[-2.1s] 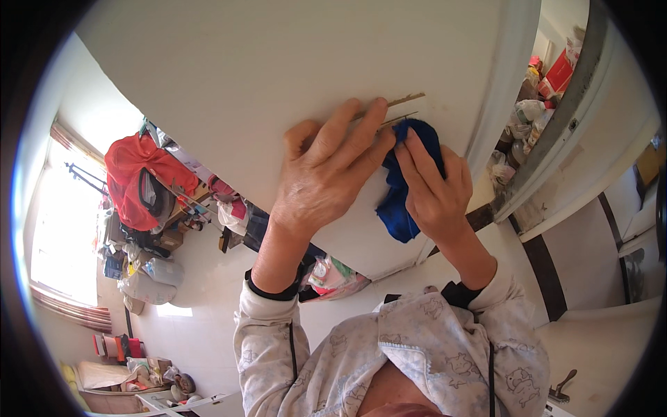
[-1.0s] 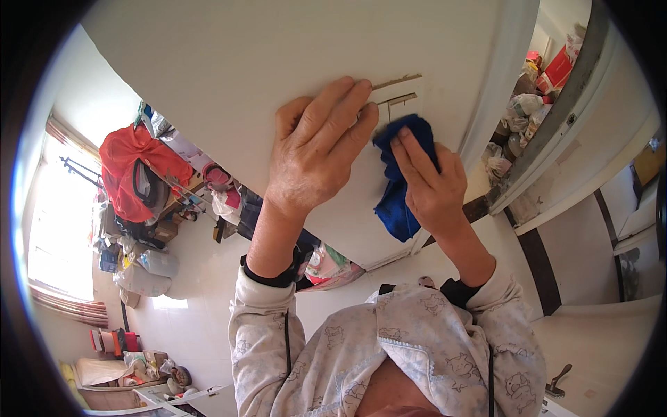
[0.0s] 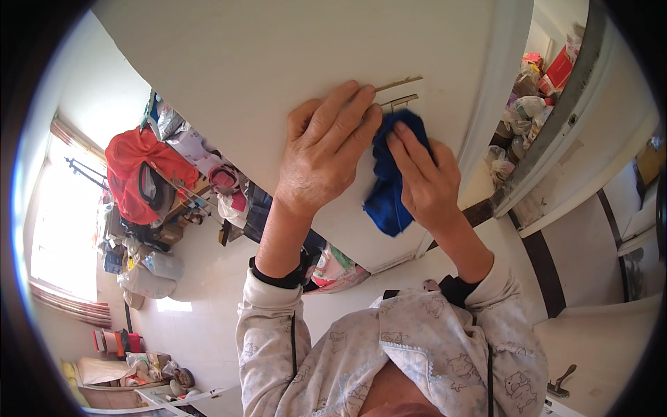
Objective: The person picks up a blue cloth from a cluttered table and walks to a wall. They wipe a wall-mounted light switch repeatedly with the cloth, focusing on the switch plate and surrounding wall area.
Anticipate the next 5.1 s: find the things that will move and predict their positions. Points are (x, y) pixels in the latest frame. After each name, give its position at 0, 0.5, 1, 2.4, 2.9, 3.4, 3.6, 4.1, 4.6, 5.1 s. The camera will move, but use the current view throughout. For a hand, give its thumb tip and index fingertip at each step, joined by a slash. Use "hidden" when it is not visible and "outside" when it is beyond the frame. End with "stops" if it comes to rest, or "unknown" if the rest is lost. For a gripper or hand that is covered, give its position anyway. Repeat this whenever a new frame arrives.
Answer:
blue cloth: (392, 173) (426, 198) (415, 213) (435, 165) (392, 149) (393, 148) (395, 146) (400, 146) (400, 156) (405, 139)
left hand: (352, 132)/(371, 112) (366, 153)/(370, 124) (405, 207)/(398, 191) (333, 150)/(371, 131) (355, 166)/(368, 147) (366, 166)/(372, 148) (368, 166)/(373, 148) (367, 169)/(377, 148) (367, 170)/(380, 146) (366, 174)/(375, 150)
right hand: (407, 164)/(391, 141) (449, 180)/(445, 139) (470, 199)/(441, 168) (429, 165)/(450, 146) (396, 155)/(397, 133) (398, 150)/(398, 128) (398, 146)/(401, 128) (403, 148)/(402, 126) (404, 144)/(406, 124) (404, 143)/(405, 118)

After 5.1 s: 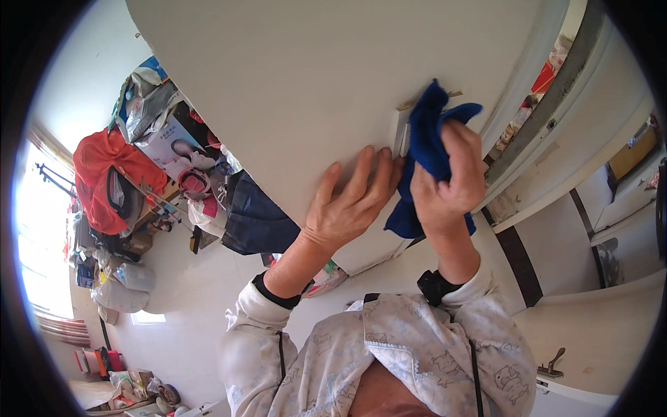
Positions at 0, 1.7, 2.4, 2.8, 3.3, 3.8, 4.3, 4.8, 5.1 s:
blue cloth: (428, 151) (422, 184) (407, 158) (407, 154) (394, 165) (419, 179) (428, 181) (396, 174) (424, 169)
left hand: (376, 184)/(388, 159) (367, 187)/(376, 167) (360, 184)/(380, 162) (365, 183)/(379, 161) (367, 182)/(372, 166) (361, 179)/(384, 154) (359, 178)/(382, 156) (362, 192)/(372, 169) (355, 192)/(367, 170)
right hand: (423, 154)/(433, 130) (424, 186)/(433, 160) (410, 170)/(422, 138) (413, 159)/(421, 138) (402, 180)/(404, 147) (427, 172)/(434, 142) (431, 178)/(445, 152) (394, 187)/(405, 158) (419, 174)/(431, 148)

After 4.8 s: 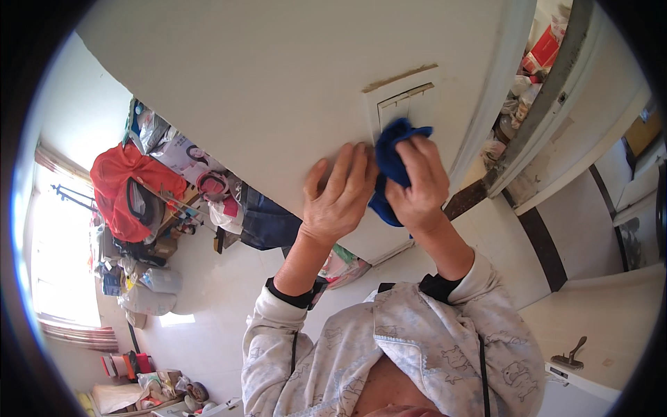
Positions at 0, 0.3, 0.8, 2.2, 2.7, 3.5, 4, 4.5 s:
blue cloth: (391, 158) (421, 151) (394, 160) (381, 161) (408, 174) (429, 139) (393, 146) (439, 114)
left hand: (361, 179)/(368, 156) (354, 179)/(363, 157) (360, 184)/(365, 162) (362, 182)/(366, 165) (360, 178)/(370, 155) (365, 161)/(381, 140) (372, 166)/(382, 144) (369, 161)/(384, 141)
right hand: (392, 172)/(396, 141) (418, 157)/(424, 128) (392, 173)/(396, 141) (382, 149)/(385, 129) (412, 176)/(413, 145) (427, 137)/(435, 111) (395, 163)/(402, 120) (449, 124)/(449, 89)

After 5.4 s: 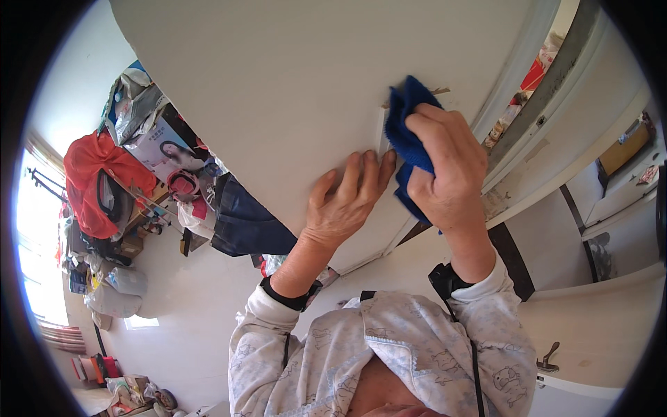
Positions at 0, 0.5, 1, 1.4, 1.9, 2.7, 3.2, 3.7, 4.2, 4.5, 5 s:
blue cloth: (406, 138) (431, 146) (426, 133) (420, 216) (429, 221) (424, 233) (424, 249) (432, 213) (417, 183) (425, 179) (435, 173)
left hand: (362, 175)/(383, 153) (363, 176)/(383, 151) (361, 175)/(377, 151) (353, 175)/(371, 151) (397, 212)/(388, 184) (391, 193)/(397, 192) (399, 197)/(399, 192) (356, 185)/(385, 153) (345, 178)/(381, 148) (353, 181)/(381, 146) (355, 181)/(385, 148)
right hand: (430, 148)/(422, 118) (441, 143)/(436, 108) (430, 143)/(426, 111) (427, 173)/(428, 155) (452, 180)/(441, 159) (443, 191)/(431, 179) (434, 206)/(424, 188) (441, 162)/(445, 160) (429, 123)/(444, 117) (434, 116)/(448, 110) (438, 113)/(452, 107)

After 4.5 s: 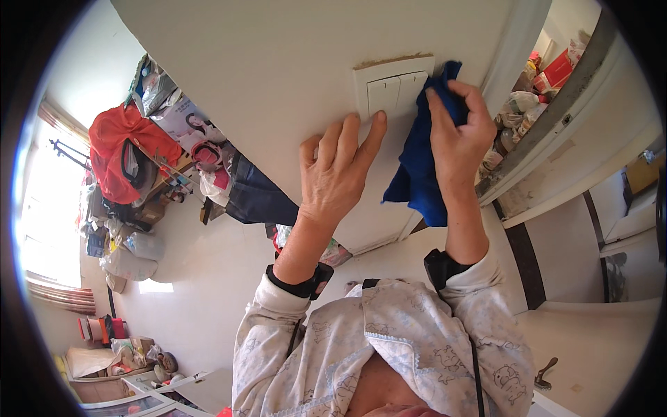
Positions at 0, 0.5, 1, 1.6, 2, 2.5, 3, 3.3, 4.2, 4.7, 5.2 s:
blue cloth: (421, 151) (431, 146) (435, 139) (428, 131) (425, 140) (477, 128) (476, 138) (465, 161) (463, 166) (460, 162) (458, 168)
left hand: (351, 150)/(376, 115) (353, 150)/(380, 117) (358, 145)/(395, 113) (368, 152)/(395, 121) (388, 144)/(406, 112) (343, 148)/(372, 123) (321, 148)/(348, 124) (328, 151)/(364, 123) (311, 152)/(342, 120) (325, 147)/(355, 117) (325, 143)/(341, 103)
right hand: (431, 87)/(446, 82) (435, 84)/(450, 79) (435, 76)/(449, 66) (418, 85)/(420, 65) (409, 80)/(398, 60) (389, 91)/(391, 75) (407, 113)/(420, 81) (457, 132)/(471, 106) (446, 133)/(466, 110) (451, 126)/(464, 106) (454, 132)/(464, 114)

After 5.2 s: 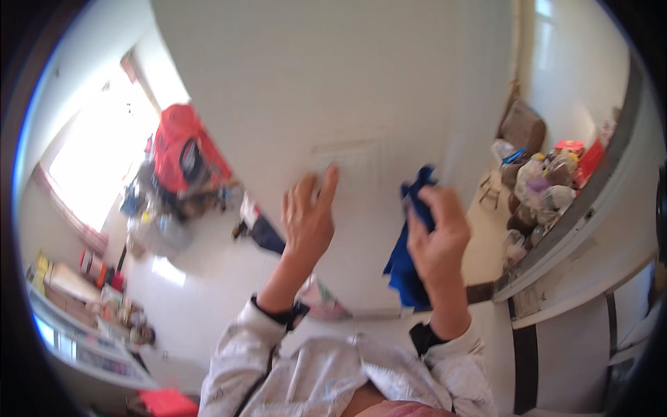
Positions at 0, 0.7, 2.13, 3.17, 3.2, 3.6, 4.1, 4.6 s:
blue cloth: (406, 245) (404, 240) (398, 215) (319, 268) (317, 272) (336, 268) (338, 283) (326, 293)
left hand: (317, 201)/(332, 173) (318, 207)/(340, 182) (347, 220)/(364, 194) (309, 229)/(324, 211) (307, 234)/(325, 214) (328, 271)/(333, 253) (331, 260)/(336, 265) (344, 243)/(365, 242)
right hand: (413, 213)/(420, 196) (409, 204)/(416, 182) (386, 149)/(373, 142) (340, 195)/(345, 181) (341, 199)/(346, 186) (356, 217)/(353, 218) (366, 264)/(371, 262) (360, 255)/(361, 235)

